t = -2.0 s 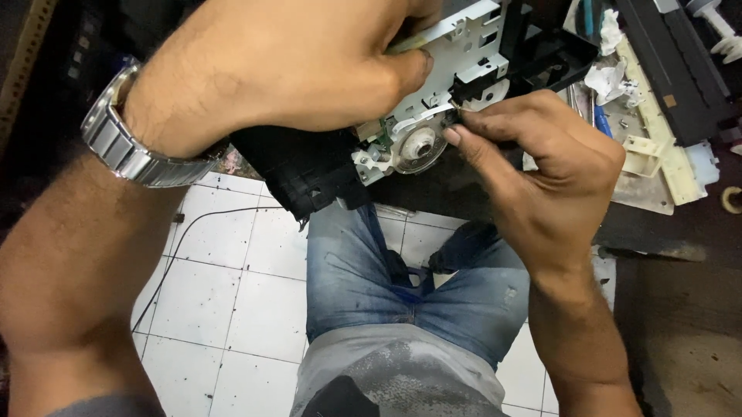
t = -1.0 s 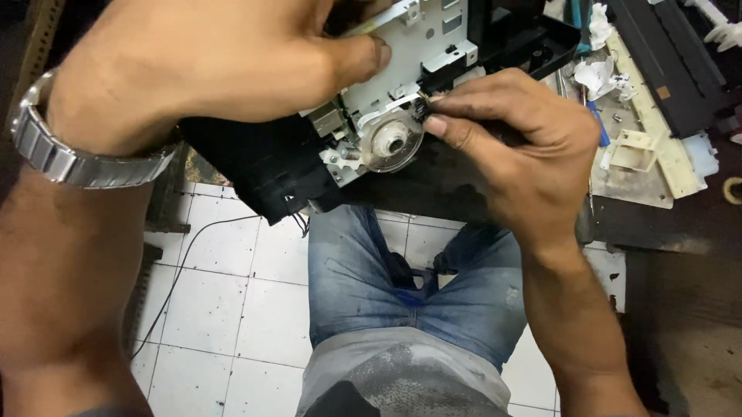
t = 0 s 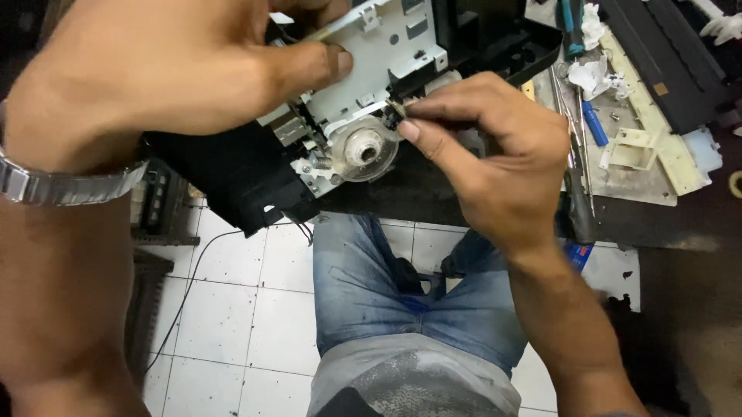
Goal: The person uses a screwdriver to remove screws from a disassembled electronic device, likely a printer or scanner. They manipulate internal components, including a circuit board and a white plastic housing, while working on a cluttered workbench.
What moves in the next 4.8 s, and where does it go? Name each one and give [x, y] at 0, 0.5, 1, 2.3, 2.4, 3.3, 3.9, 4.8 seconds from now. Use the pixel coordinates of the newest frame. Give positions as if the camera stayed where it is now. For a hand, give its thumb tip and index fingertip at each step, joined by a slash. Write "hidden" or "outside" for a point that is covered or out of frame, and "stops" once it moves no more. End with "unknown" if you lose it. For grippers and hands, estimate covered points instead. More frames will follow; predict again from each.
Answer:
disassembled printer chassis: [330, 98] [327, 93] [336, 91] [337, 91] [341, 90] [346, 101] stops
white plastic housing: [632, 149] [632, 149] [632, 149] [632, 149] [632, 149] [632, 149] [708, 135] [621, 156]
left hand: [340, 59]/[233, 91] [334, 54]/[266, 51] [343, 60]/[296, 76] [427, 177]/[414, 191] [427, 179]/[415, 191] [435, 321]/[440, 309] [452, 285]/[461, 279] [432, 273]/[438, 263]
right hand: [402, 122]/[415, 110] [395, 122]/[416, 98] [401, 116]/[430, 101] [452, 188]/[457, 187] [452, 188]/[458, 187] [645, 159]/[684, 120] [698, 149]/[738, 122] [663, 146]/[670, 137]

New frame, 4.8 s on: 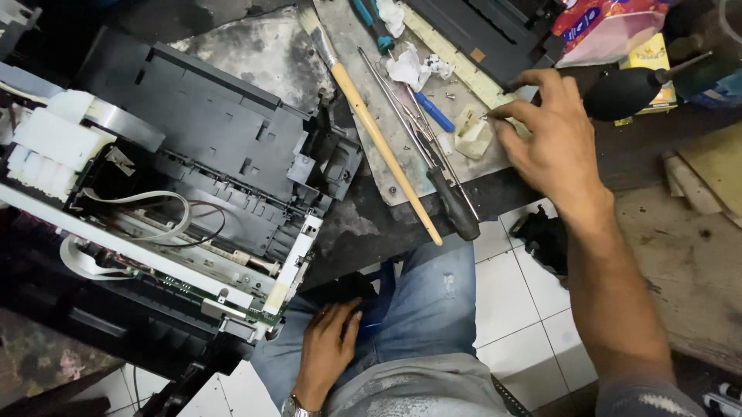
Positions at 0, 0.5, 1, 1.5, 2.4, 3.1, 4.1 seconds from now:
long teal-handled screwdriver: [400, 75] [400, 75] [400, 75] [400, 75] [400, 75] [432, 75] [443, 89]
small metal screw: [486, 117] [480, 96] [448, 196] [406, 327] hidden hidden hidden
left hand: [357, 316]/[360, 300] [355, 318]/[358, 303] [388, 330]/[391, 318] [407, 332]/[402, 318] [366, 360]/[358, 361] [378, 352]/[381, 334] [422, 141]/[393, 83]
right hand: [497, 122]/[500, 111] [479, 101]/[486, 90] [493, 97]/[503, 95] [416, 326]/[413, 328] [469, 207]/[476, 211] [526, 136]/[517, 133] [564, 188]/[553, 178]

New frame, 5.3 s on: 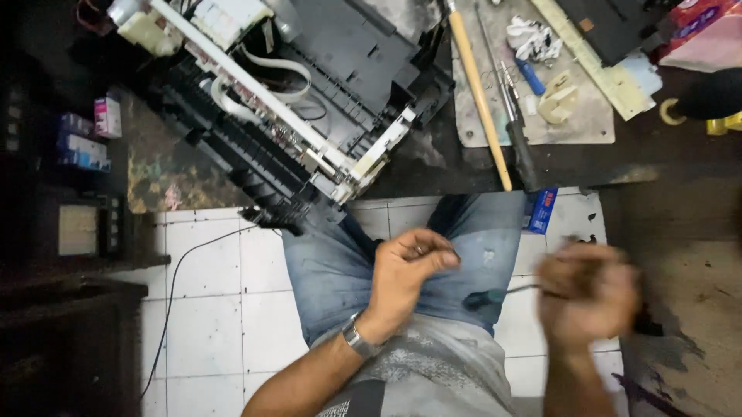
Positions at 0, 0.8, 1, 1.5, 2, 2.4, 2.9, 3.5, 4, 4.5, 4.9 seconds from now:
long teal-handled screwdriver: [522, 290] [453, 279] [460, 285] [469, 294] [477, 293] [488, 269] [491, 268] [489, 262] stops
small metal screw: hidden [389, 231] [392, 228] [400, 225] [400, 203] [399, 189] hidden hidden hidden hidden hidden
left hand: [459, 255]/[449, 246] [381, 223]/[378, 223] [386, 221]/[385, 221] [393, 216]/[395, 217] [405, 216]/[401, 202] [415, 209]/[415, 196] [412, 215]/[414, 203] [410, 210]/[413, 199] stops
right hand: [546, 248]/[517, 234] [479, 300]/[469, 295] [484, 305]/[476, 299] [492, 317]/[483, 311] [496, 322]/[488, 308] [511, 302]/[505, 283] [511, 298]/[507, 281] [511, 292]/[505, 275] [513, 291]/[506, 275] [511, 291]/[504, 274] [508, 291]/[500, 275]

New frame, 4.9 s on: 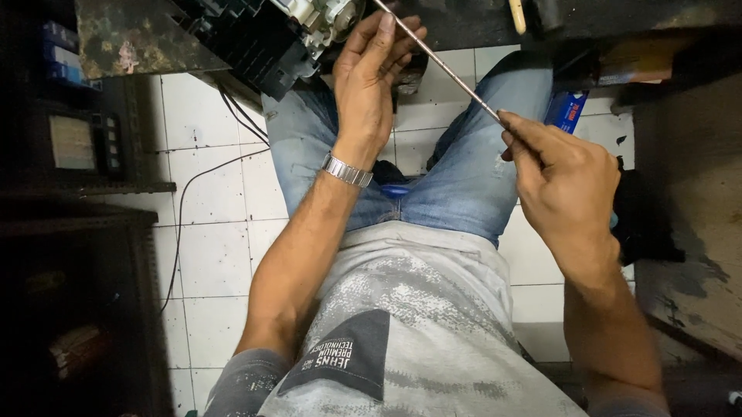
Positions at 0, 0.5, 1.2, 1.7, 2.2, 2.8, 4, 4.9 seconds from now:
disassembled printer chassis: [267, 23] [267, 23] [262, 9] [262, 4] [248, 2] [245, 6] outside outside
long teal-handled screwdriver: [489, 110] [484, 114] [483, 120] [485, 119] [482, 116] [484, 113] [475, 104] [451, 86]
left hand: [389, 25]/[393, 15] [374, 22]/outside [361, 4]/outside outside outside outside outside outside
right hand: [510, 134]/[501, 115] [506, 136]/[494, 119] [502, 139]/[489, 121] [500, 139]/[493, 119] [492, 134]/[492, 119] [498, 128]/[491, 125] [471, 117]/[482, 115] [446, 94]/[457, 100]

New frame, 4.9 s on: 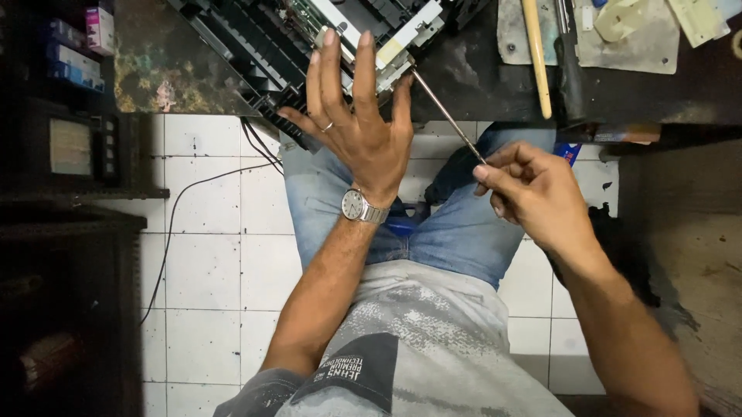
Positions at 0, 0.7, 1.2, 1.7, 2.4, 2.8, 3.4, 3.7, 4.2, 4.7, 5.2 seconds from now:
disassembled printer chassis: [307, 29] [307, 23] outside outside outside outside outside outside outside outside outside
long teal-handled screwdriver: [483, 164] [483, 167] [570, 211] outside outside stops
left hand: [399, 61]/[366, 43] [405, 61]/[367, 43] [414, 112]/[361, 94] [322, 148]/[267, 121] [214, 72]/[199, 73] outside/[107, 10] outside outside outside outside/[100, 2] outside/[106, 6]
right hand: [477, 170]/[487, 176] [472, 158]/[475, 174] [562, 171]/[553, 185] outside [517, 39]/[518, 28] [523, 24]/[515, 5] outside outside outside outside outside

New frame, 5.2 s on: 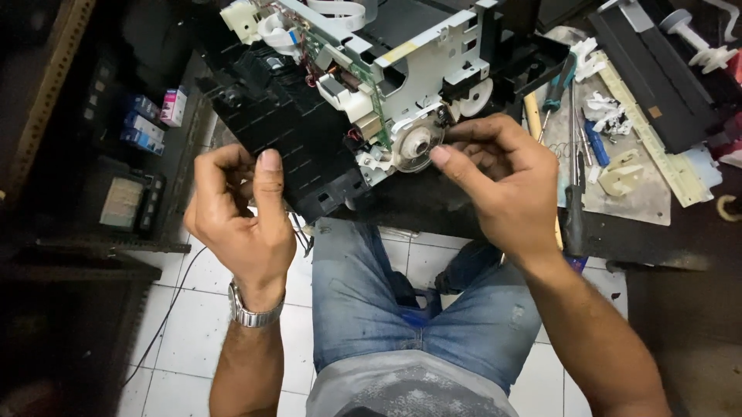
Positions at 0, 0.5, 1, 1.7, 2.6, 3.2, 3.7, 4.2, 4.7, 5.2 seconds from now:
disassembled printer chassis: [354, 81] [343, 81] [343, 90] [338, 90] [336, 102] [334, 119] stops
white plastic housing: [621, 176] hidden hidden hidden hidden [682, 159] [737, 88] [735, 63] stops
crumpled stained tissue: [607, 115] [607, 115] [607, 115] [607, 115] [607, 115] [607, 115] [607, 115] [607, 115] [629, 85] [619, 88]
left hand: [265, 152]/[255, 169] [267, 163]/[255, 178] [269, 172]/[255, 180] [267, 170]/[255, 180] [271, 194]/[250, 197] [299, 242]/[286, 246] [314, 245]/[285, 230] [311, 268]/[317, 280] [357, 275]/[360, 294] [380, 280]/[376, 294]
right hand: [443, 149]/[455, 136] [624, 39]/[585, 94] [578, 36]/[556, 63] [552, 70]/[545, 73] [656, 131]/[642, 147] [631, 175]/[648, 154] [689, 93]/[695, 92] [663, 119]/[680, 104] [640, 87]/[649, 87] [646, 87]/[655, 86]

